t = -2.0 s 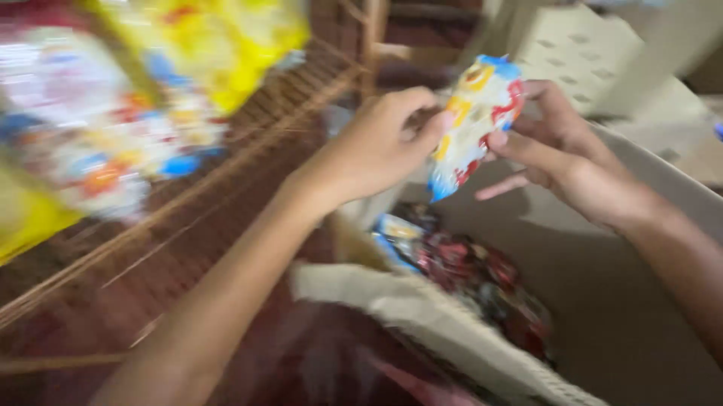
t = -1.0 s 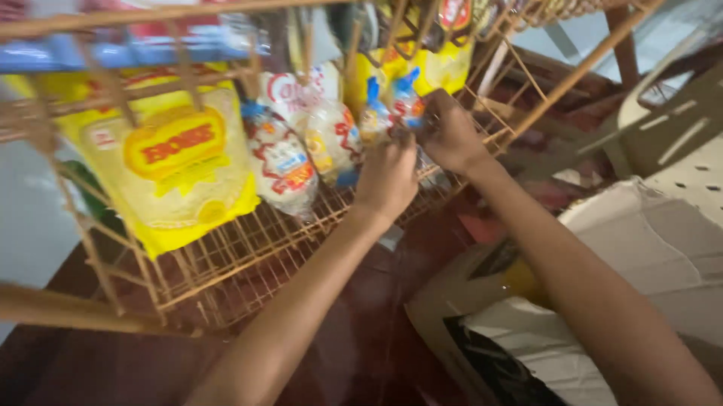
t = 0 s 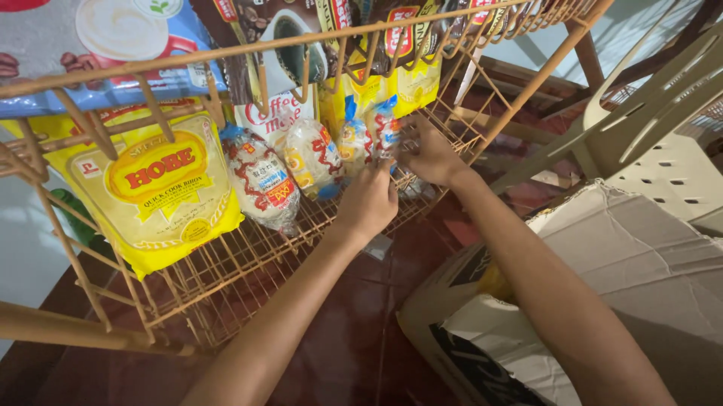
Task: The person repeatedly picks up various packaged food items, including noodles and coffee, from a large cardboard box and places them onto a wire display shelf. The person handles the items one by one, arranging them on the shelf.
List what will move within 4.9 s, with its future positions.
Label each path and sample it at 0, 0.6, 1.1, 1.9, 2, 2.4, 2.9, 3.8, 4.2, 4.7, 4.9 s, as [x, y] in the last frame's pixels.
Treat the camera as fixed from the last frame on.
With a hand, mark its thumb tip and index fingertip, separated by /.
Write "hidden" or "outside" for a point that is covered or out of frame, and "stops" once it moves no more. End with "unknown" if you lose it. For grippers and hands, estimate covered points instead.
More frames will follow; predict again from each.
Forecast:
vermicelli packet with blue ends and red-yellow print: [384, 129] [378, 138] [379, 135] [391, 143] [392, 142] [402, 135] stops
vermicelli packet with blue ends and red-yellow print: hidden hidden hidden hidden hidden hidden hidden [469, 279] [512, 261] [621, 216] [607, 180]
left hand: [389, 183]/[388, 160] [389, 190]/[383, 165] [391, 192]/[388, 178] [392, 196]/[385, 187] [392, 194]/[386, 184] [463, 179]/[465, 156] [599, 234]/[604, 227] [526, 307]/[535, 285] [541, 279]/[559, 256] [628, 260]/[600, 229] [625, 221]/[592, 187]
right hand: [396, 155]/[403, 121] [400, 155]/[394, 133] [400, 148]/[398, 128] [411, 153]/[409, 123] [414, 151]/[414, 121] [490, 136]/[485, 124] [588, 227]/[603, 218] [484, 297]/[482, 268] [529, 281]/[518, 277] [654, 245]/[623, 217] [626, 216]/[608, 183]

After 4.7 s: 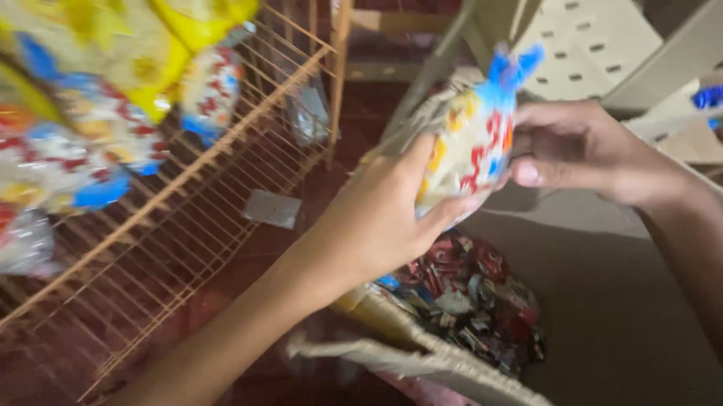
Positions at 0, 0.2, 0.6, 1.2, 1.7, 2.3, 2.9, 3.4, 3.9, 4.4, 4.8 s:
vermicelli packet with blue ends and red-yellow print: [469, 144] [410, 106] [184, 50] [194, 87] [197, 88] [194, 97] stops
blue Bear Brand milk sachet: [394, 268] [394, 268] [394, 268] [394, 268] [394, 268] [394, 268] [394, 268] [394, 268] [433, 254] [487, 234] [540, 137]
left hand: [471, 209]/[445, 169] [423, 172]/[391, 123] [220, 100]/[123, 28] [213, 132]/[154, 81] [222, 128]/[151, 73] [347, 114]/[311, 65] [504, 199]/[508, 191] [437, 234]/[440, 225] [449, 215]/[451, 210] [483, 222]/[477, 202] [450, 163]/[418, 59]
right hand: [511, 176]/[481, 142] [457, 150]/[432, 105] [237, 84]/[230, 46] [236, 107]/[225, 92] [237, 93]/[228, 70] [420, 89]/[426, 83] [504, 220]/[502, 211] [464, 270]/[456, 242] [420, 285]/[403, 269] [506, 209]/[503, 203] [616, 124]/[678, 93]

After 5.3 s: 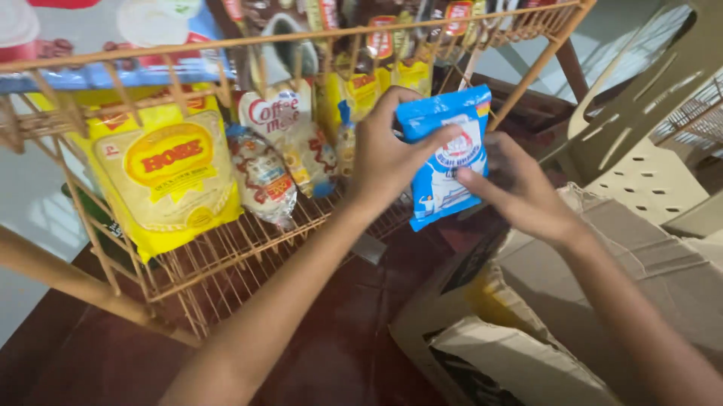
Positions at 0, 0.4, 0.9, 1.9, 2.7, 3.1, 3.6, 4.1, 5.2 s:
blue Bear Brand milk sachet: [447, 156] [462, 104] [432, 118] [421, 128] stops
left hand: [457, 130]/[427, 109] [434, 148]/[426, 117] [446, 168]/[437, 137] [567, 200]/[569, 176] [573, 324]/[576, 317] [515, 328]/[517, 324] [520, 340]/[518, 340] [526, 325]/[531, 323] [559, 190]/[532, 153]
right hand: [466, 178]/[469, 146] [461, 116]/[470, 103] [438, 126]/[445, 111] [608, 172]/[613, 159] [552, 351]/[538, 321] [559, 378]/[573, 338] [555, 379]/[559, 372] [561, 395]/[555, 347] [559, 121]/[592, 102]

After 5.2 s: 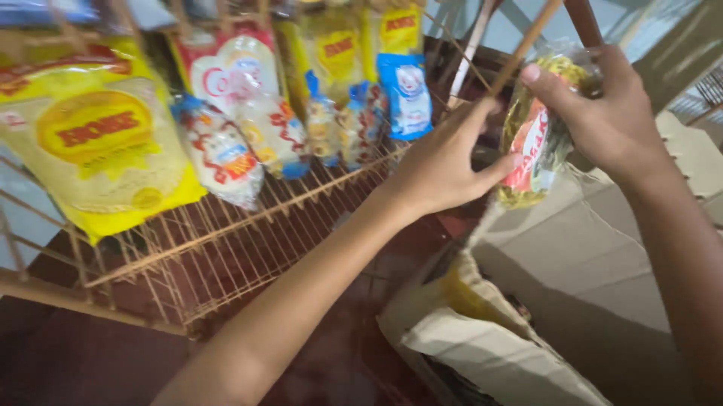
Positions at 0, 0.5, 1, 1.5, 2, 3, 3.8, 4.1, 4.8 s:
clear yellow noodle packet with red label: [540, 130] [440, 75] [424, 103] [433, 107] [428, 112] stops
clear yellow noodle packet with red label: [498, 271] [498, 271] [498, 271] [498, 271] [498, 271] [498, 271] [498, 271] [498, 271] [471, 281]
left hand: [527, 158]/[503, 118] [412, 107]/[402, 69] [390, 116]/[394, 107] [398, 110]/[404, 82] [580, 160]/[587, 126] [532, 324]/[531, 322] [540, 332]/[542, 326] [529, 326]/[530, 319] [474, 317]/[475, 307]
right hand: [533, 80]/[575, 59] [482, 19]/[479, 44] [435, 117]/[445, 107] [453, 93]/[462, 93] [576, 154]/[586, 152] [576, 398]/[563, 373] outside/[532, 372] outside/[524, 381] [551, 401]/[531, 364]

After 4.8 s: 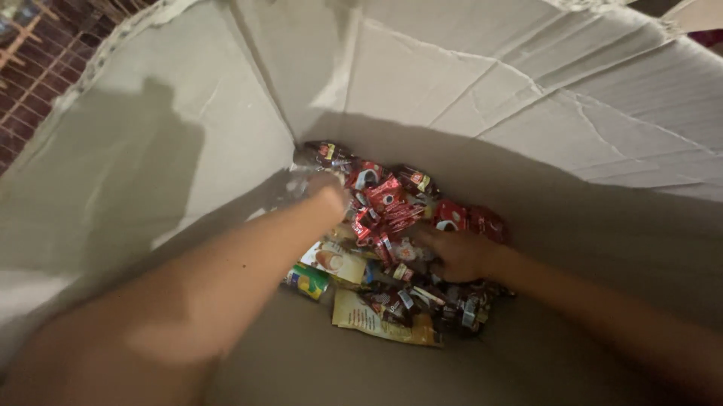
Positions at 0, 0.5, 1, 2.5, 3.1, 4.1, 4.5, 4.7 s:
clear yellow noodle packet with red label: [307, 183] [305, 177] [342, 211] outside outside outside stops
left hand: [338, 216]/[343, 201] [330, 208]/[330, 202] [349, 182]/[387, 132] outside outside outside [262, 204]/[279, 137] [329, 178]/[339, 160]
right hand: [434, 270]/[410, 239] [417, 225]/[403, 202] [355, 235]/[344, 172] outside outside outside [301, 183]/[303, 119] [347, 200]/[361, 175]

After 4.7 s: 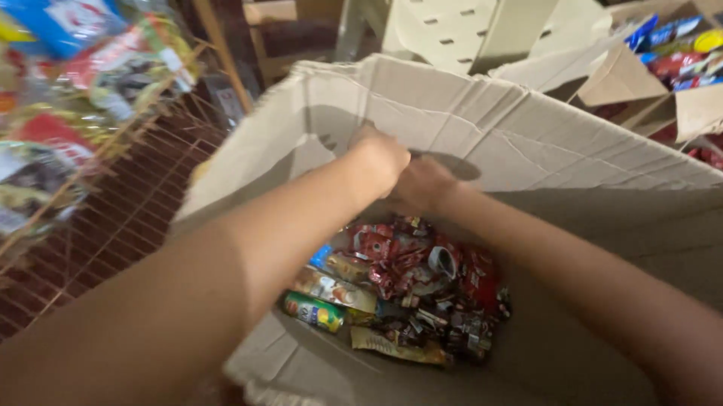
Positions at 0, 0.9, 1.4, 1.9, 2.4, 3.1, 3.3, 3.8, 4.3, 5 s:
white vermicelli packet with red dragon print: hidden hidden hidden hidden [430, 208] outside outside outside outside outside
left hand: [378, 187]/[383, 175] [389, 217]/[393, 208] [389, 223]/[391, 215] [390, 221]/[392, 214] [401, 208]/[401, 149] outside outside outside outside outside
right hand: [388, 206]/[395, 189] [428, 272]/[419, 243] [426, 269]/[420, 236] [436, 272]/[424, 229] [417, 184]/[409, 172] [164, 114]/[109, 68] outside outside outside outside

